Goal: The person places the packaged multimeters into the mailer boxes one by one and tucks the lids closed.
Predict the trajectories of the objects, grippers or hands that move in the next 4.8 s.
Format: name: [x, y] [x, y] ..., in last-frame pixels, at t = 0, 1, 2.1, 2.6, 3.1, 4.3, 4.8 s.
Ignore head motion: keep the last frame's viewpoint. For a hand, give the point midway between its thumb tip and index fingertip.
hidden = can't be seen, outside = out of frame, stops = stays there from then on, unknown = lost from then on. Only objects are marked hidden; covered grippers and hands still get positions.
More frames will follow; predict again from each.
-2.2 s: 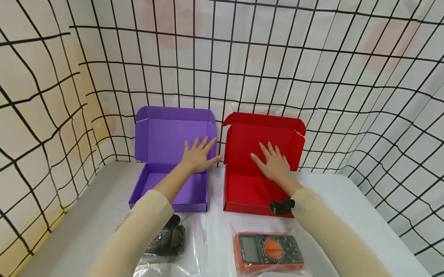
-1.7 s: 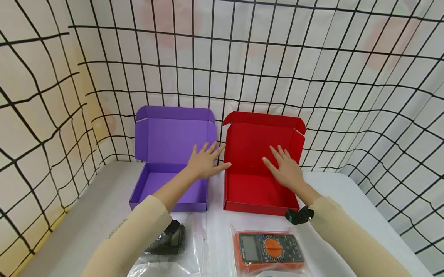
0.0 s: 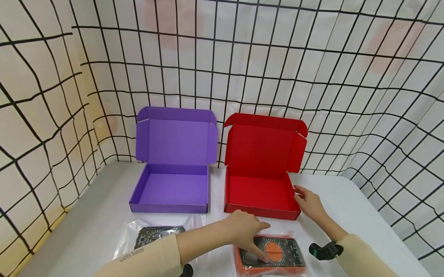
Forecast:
orange multimeter in clear bag: [271, 254] [271, 254] [272, 255] [272, 255] [272, 254] [268, 180] [263, 178]
left hand: [272, 242] [272, 255] [270, 257] [270, 258] [270, 258] [270, 181] [266, 178]

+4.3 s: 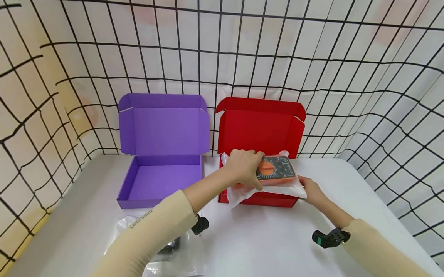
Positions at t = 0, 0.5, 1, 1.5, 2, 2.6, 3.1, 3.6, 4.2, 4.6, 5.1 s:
orange multimeter in clear bag: [264, 170] [259, 167] [258, 173] [258, 177] stops
red mailer box: [258, 152] [258, 152] [258, 152] [258, 152] [258, 152] [258, 152] [258, 152] [258, 152] [258, 152] [258, 152] [260, 161]
left hand: [266, 171] [262, 167] [261, 174] [261, 176] [252, 223] [246, 226] [250, 214] [239, 175] [225, 142] [224, 136] [226, 135]

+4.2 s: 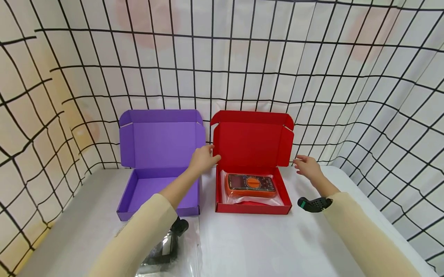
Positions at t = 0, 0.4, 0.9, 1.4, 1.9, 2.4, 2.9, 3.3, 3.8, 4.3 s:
red mailer box: [252, 168] [252, 168] [252, 168] [251, 168] [252, 171] [253, 172] [252, 173] [252, 173] [252, 173] [252, 183]
left hand: [219, 151] [219, 146] [220, 145] [221, 146] [217, 145] [212, 145] [218, 144] [220, 147] [219, 144] [226, 156]
right hand: [297, 157] [295, 150] [289, 148] [290, 149] [295, 155] [296, 157] [298, 156] [297, 157] [299, 150] [292, 162]

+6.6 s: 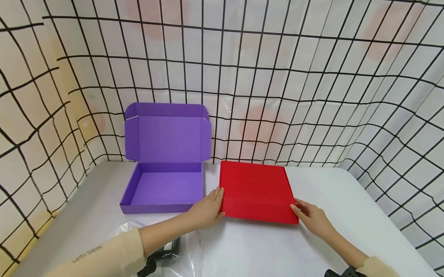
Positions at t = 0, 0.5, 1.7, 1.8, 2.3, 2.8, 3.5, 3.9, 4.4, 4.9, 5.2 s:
right hand: [295, 202] [296, 207] [298, 210] stops

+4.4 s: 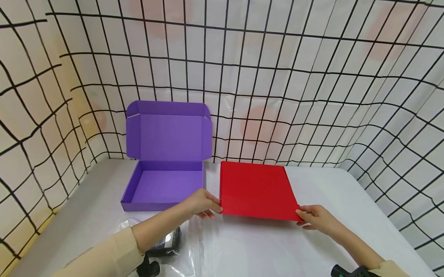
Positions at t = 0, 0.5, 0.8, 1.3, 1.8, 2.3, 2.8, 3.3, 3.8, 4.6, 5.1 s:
left hand: [226, 208] [223, 208] [225, 199] [232, 195] [226, 178] [228, 179] [230, 180] stops
right hand: [298, 211] [298, 212] [297, 213] [295, 203] [293, 205] [291, 204] [293, 206] [291, 206] [291, 206] [286, 183] [286, 184]

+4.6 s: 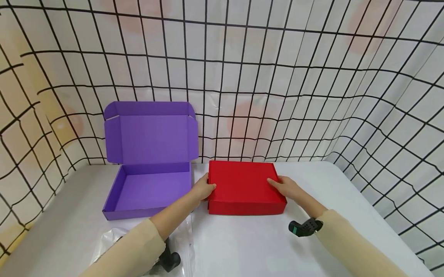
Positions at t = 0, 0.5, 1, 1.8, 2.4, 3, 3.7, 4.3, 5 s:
left hand: [217, 179] [219, 182] [219, 193] [214, 200] [213, 201] [214, 201] [197, 184] [175, 195] [161, 234]
right hand: [275, 180] [275, 181] [275, 181] [275, 181] [274, 181] [274, 181] [244, 165] [199, 174] [192, 184]

